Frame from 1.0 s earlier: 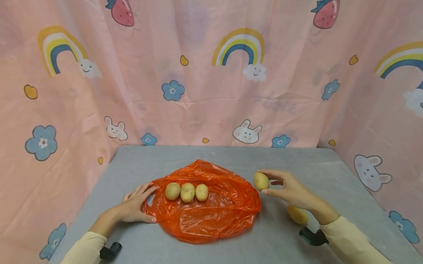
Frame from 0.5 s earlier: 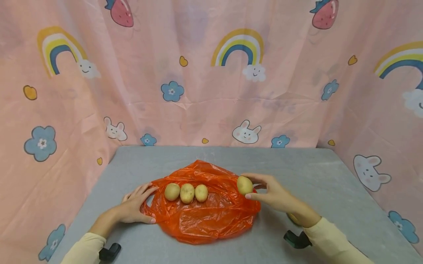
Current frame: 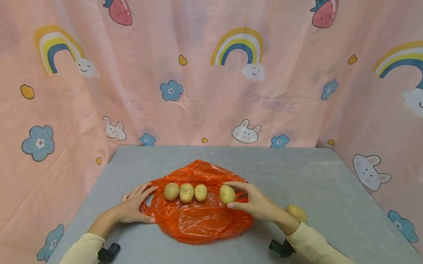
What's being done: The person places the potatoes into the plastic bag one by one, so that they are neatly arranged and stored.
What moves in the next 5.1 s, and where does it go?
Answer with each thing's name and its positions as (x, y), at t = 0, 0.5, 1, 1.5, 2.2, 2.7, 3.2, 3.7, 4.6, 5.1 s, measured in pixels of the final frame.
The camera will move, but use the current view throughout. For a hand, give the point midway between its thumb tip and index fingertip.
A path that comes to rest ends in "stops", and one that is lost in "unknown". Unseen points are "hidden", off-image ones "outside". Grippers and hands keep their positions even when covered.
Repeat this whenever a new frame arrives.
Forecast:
yellow potato: (227, 194) (220, 194) (217, 193) stops
right hand: (231, 193) (224, 192) (220, 190) (218, 190) (218, 190) (220, 190) (228, 185) (243, 178) (265, 176) (277, 180)

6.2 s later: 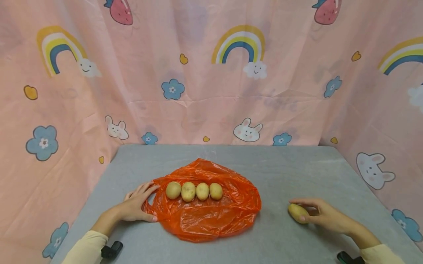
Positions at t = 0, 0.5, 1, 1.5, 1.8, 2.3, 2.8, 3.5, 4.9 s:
yellow potato: (298, 213) (298, 213) (298, 211) (290, 200) (281, 189) (255, 182) (239, 182) (233, 187) (230, 190)
right hand: (299, 208) (300, 210) (298, 208) (291, 196) (283, 185) (259, 180) (243, 180) (237, 185) (235, 191)

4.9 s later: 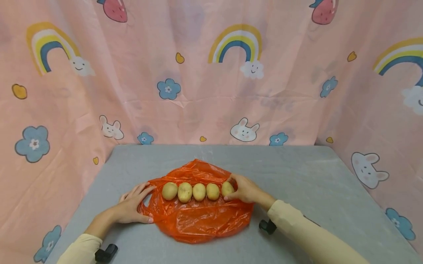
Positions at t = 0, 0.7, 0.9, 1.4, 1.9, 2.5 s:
right hand: (232, 191) (231, 191) (231, 191) (231, 190) (231, 190) (236, 182)

